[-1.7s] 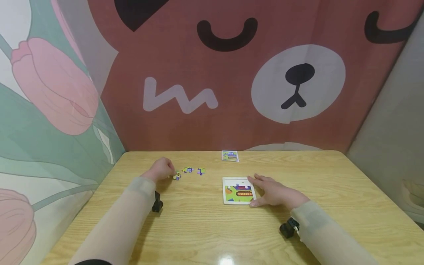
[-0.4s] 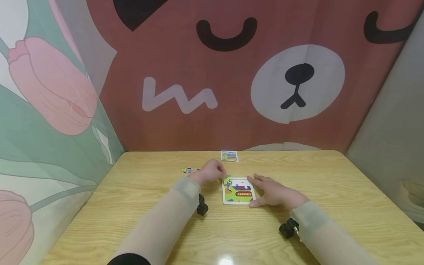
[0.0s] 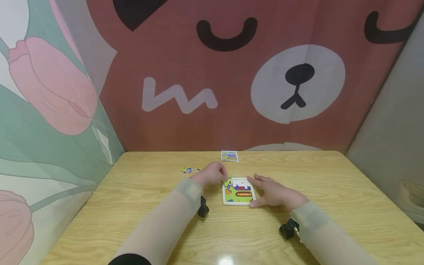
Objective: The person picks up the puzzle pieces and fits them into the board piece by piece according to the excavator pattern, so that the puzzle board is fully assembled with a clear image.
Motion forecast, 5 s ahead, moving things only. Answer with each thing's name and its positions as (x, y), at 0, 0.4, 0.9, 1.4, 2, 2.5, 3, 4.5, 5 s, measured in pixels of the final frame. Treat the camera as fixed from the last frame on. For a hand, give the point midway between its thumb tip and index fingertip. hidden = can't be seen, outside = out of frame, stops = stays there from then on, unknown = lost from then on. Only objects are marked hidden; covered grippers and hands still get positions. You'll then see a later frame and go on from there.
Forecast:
puzzle piece with blue cab window: (187, 171) (187, 171) (187, 171) (187, 171) (187, 171) (188, 170) (189, 170) (235, 178) (238, 182)
left hand: (229, 180) (228, 182) (229, 182) (231, 181) (195, 163) (186, 170) (186, 170) (232, 175) (236, 179)

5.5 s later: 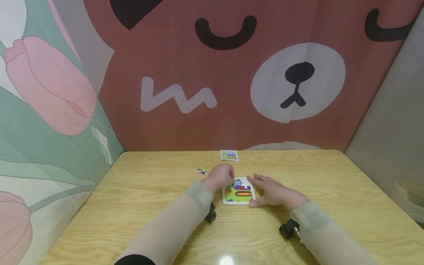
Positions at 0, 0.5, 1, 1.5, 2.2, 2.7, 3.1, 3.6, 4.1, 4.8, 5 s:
green and blue corner puzzle piece: (202, 172) (202, 172) (202, 172) (202, 172) (202, 172) (203, 172) (205, 172) (224, 172) (242, 178) (246, 181) (246, 182)
left hand: (235, 181) (237, 182) (239, 184) (225, 171) (201, 170) (204, 171) (203, 169) (222, 167) (241, 173) (246, 180) (246, 182)

